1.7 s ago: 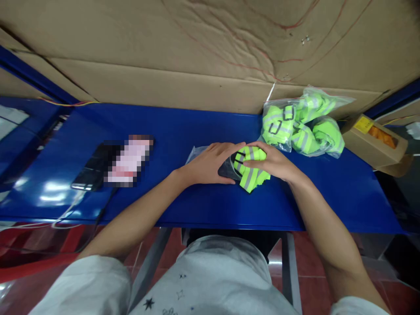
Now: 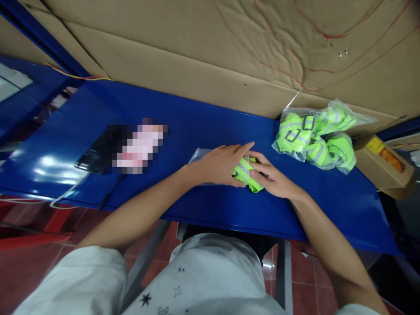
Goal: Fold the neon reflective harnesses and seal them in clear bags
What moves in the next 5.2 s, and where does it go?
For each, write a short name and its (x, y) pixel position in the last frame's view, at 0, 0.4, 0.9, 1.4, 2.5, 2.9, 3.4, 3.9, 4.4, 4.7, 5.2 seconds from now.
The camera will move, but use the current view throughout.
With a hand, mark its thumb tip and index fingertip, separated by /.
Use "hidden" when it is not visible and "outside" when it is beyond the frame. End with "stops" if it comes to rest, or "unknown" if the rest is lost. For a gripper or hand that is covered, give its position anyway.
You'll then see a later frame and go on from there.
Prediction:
neon reflective harness: (247, 172) (246, 173) (246, 164) (228, 159) (210, 173) (218, 176) (230, 180) (231, 182) (230, 177) (234, 173) (235, 172)
clear zip bag: (213, 166) (215, 166) (219, 160) (230, 159) (215, 171) (221, 173) (234, 175) (234, 177) (233, 171) (236, 167) (237, 166)
left hand: (241, 182)/(252, 143) (243, 182)/(256, 147) (245, 172)/(259, 141) (254, 172)/(280, 155) (242, 172)/(237, 157) (246, 147)/(234, 158) (256, 149)/(250, 156) (251, 146)/(244, 155) (245, 143)/(248, 148) (240, 132)/(250, 141) (234, 127)/(246, 141)
right hand: (249, 172)/(239, 169) (241, 168)/(252, 152) (250, 164)/(248, 150) (253, 161)/(256, 164) (240, 185)/(235, 180) (245, 181)/(237, 172) (257, 184)/(255, 175) (258, 191)/(256, 183) (275, 169)/(272, 160) (266, 160)/(264, 165) (268, 158)/(268, 163)

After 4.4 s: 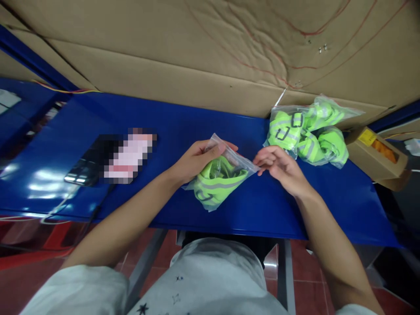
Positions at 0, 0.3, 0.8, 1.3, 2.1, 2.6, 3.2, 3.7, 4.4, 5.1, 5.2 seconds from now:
neon reflective harness: (218, 181) (223, 177) (223, 176) (226, 179) (228, 186) (228, 191) (228, 199) (229, 204) stops
clear zip bag: (220, 175) (225, 171) (225, 169) (228, 172) (229, 180) (229, 185) (229, 194) (229, 200) stops
left hand: (229, 146)/(236, 150) (223, 135)/(237, 143) (217, 131)/(233, 143) (240, 163)/(239, 145) (243, 171)/(244, 151) (245, 173)/(246, 157) (247, 181)/(249, 162) (250, 190)/(252, 165) (251, 193)/(254, 166) (243, 167)/(242, 169) (243, 167)/(241, 168)
right hand: (262, 170)/(260, 161) (253, 161)/(254, 166) (256, 159)/(258, 164) (256, 160)/(261, 166) (252, 167)/(254, 171) (250, 169)/(254, 172) (245, 172)/(248, 175) (241, 174)/(244, 176) (240, 174)/(241, 174) stops

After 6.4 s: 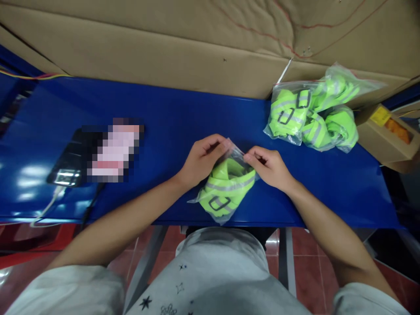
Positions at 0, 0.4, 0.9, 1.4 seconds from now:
neon reflective harness: (226, 187) (215, 140) (203, 114) (196, 116)
clear zip bag: (226, 183) (215, 138) (203, 114) (197, 114)
bagged neon harness with black buckles: (289, 113) (289, 113) (284, 114) (251, 130)
left hand: (233, 141)/(230, 150) (200, 114)/(190, 94) (220, 124)/(217, 109) (229, 134)/(231, 124)
right hand: (243, 156)/(249, 165) (246, 153)/(244, 155) (276, 116)/(298, 100) (262, 132)/(266, 123)

